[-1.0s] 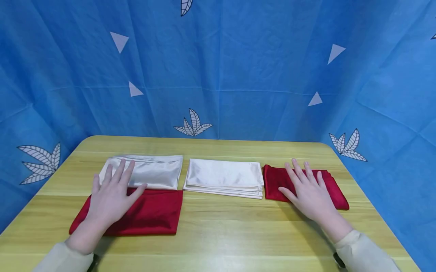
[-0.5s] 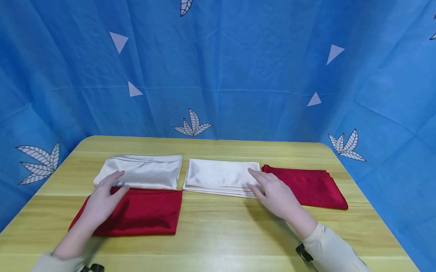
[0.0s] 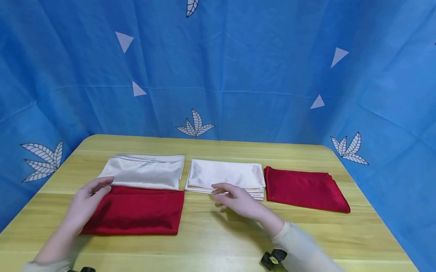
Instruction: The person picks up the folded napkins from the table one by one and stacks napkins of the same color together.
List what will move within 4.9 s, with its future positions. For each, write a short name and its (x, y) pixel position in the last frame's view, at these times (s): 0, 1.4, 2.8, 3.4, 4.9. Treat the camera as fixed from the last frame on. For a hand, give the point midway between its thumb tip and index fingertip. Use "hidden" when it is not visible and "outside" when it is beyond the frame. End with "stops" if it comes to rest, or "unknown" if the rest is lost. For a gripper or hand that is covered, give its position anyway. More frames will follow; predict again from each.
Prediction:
folded red satin napkin: (134, 212) (134, 212) (136, 212) (138, 213) (186, 194)
left hand: (115, 181) (101, 200) (114, 207) (118, 207) (160, 189)
right hand: (214, 190) (180, 209) (169, 216) (170, 216) (219, 193)

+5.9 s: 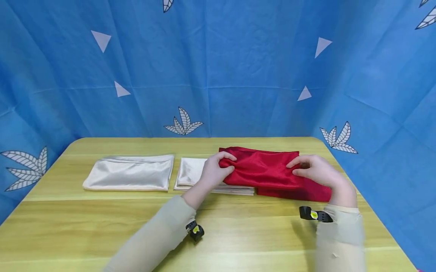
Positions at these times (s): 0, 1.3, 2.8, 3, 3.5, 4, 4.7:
folded red satin napkin: (260, 168) (299, 180) stops
left hand: (236, 163) (265, 175) (96, 154) (94, 160) (99, 167) (101, 174) (105, 176)
right hand: (290, 170) (327, 175) (196, 165) (177, 168) (167, 171) (160, 178) (156, 179)

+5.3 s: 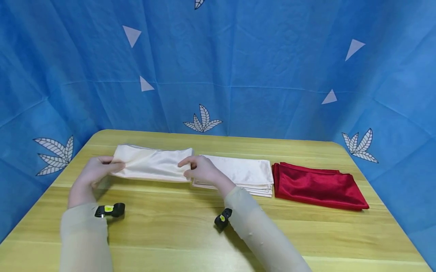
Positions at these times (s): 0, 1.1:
folded white satin napkin: (152, 164) (225, 164)
left hand: (128, 163) (194, 163)
right hand: (183, 169) (253, 169)

